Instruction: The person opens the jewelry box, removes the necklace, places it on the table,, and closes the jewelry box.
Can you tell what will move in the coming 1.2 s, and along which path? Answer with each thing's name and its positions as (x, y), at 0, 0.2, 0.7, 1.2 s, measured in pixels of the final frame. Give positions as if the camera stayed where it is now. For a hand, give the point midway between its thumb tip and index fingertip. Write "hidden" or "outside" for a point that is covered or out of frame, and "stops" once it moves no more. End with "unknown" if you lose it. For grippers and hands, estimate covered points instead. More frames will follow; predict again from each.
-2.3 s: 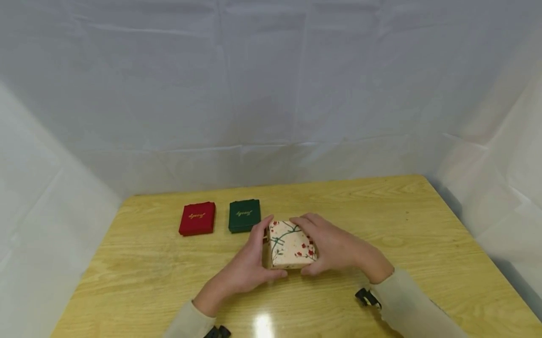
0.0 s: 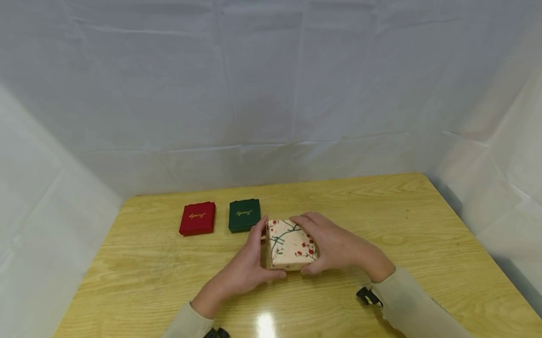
cream floral box lid: (292, 241) (293, 241) (298, 240) (315, 242)
cream jewelry box base: (286, 266) (285, 266) (281, 254) (282, 253)
right hand: (287, 242) (288, 241) (293, 240) (309, 240)

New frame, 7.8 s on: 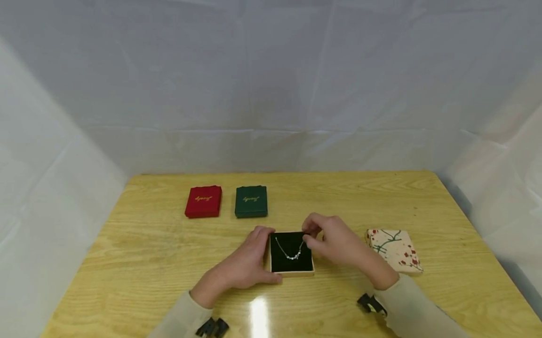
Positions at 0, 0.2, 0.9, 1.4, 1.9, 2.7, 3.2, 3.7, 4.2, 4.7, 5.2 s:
cream jewelry box base: (292, 254) (292, 255) (292, 255) (292, 263) stops
black velvet insert pad: (291, 252) (291, 252) (291, 250) (291, 243) (292, 239) (292, 236) (292, 238) stops
thin silver necklace: (291, 254) (291, 256) (291, 253) (292, 245) (293, 241) (293, 238) (292, 240) (291, 238) stops
left hand: (272, 249) (272, 249) (273, 250) (273, 251) (272, 250) (270, 231) (273, 236) stops
right hand: (296, 234) (293, 232) (292, 231) (294, 225) (295, 220) (296, 216) (295, 216) (294, 227) (287, 238) stops

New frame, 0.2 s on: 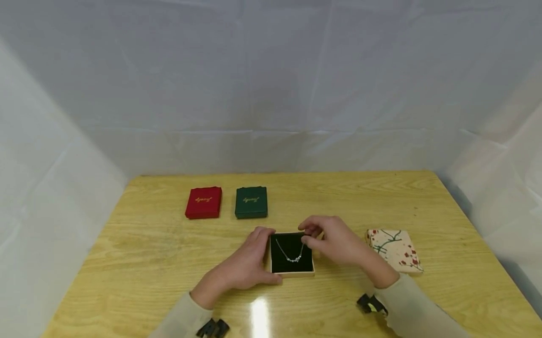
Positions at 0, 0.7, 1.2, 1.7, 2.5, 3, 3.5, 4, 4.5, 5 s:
cream jewelry box base: (292, 255) (292, 256) (292, 264) stops
black velvet insert pad: (291, 253) (291, 250) (291, 243) (292, 240) (292, 237) (292, 239) stops
thin silver necklace: (291, 256) (291, 253) (292, 246) (293, 241) (293, 238) (293, 241) (291, 238) stops
left hand: (272, 250) (273, 251) (273, 252) (273, 251) (271, 232) (273, 236) stops
right hand: (293, 233) (292, 231) (294, 225) (295, 221) (296, 216) (295, 216) (294, 228) (287, 239) stops

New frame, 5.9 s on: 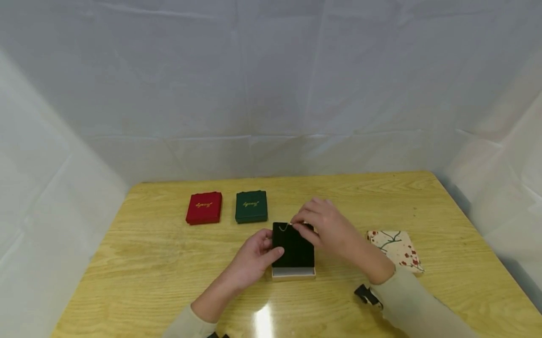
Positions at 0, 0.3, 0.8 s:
thin silver necklace: (287, 225) (287, 219) (284, 212)
right hand: (285, 224) (285, 218) (280, 211)

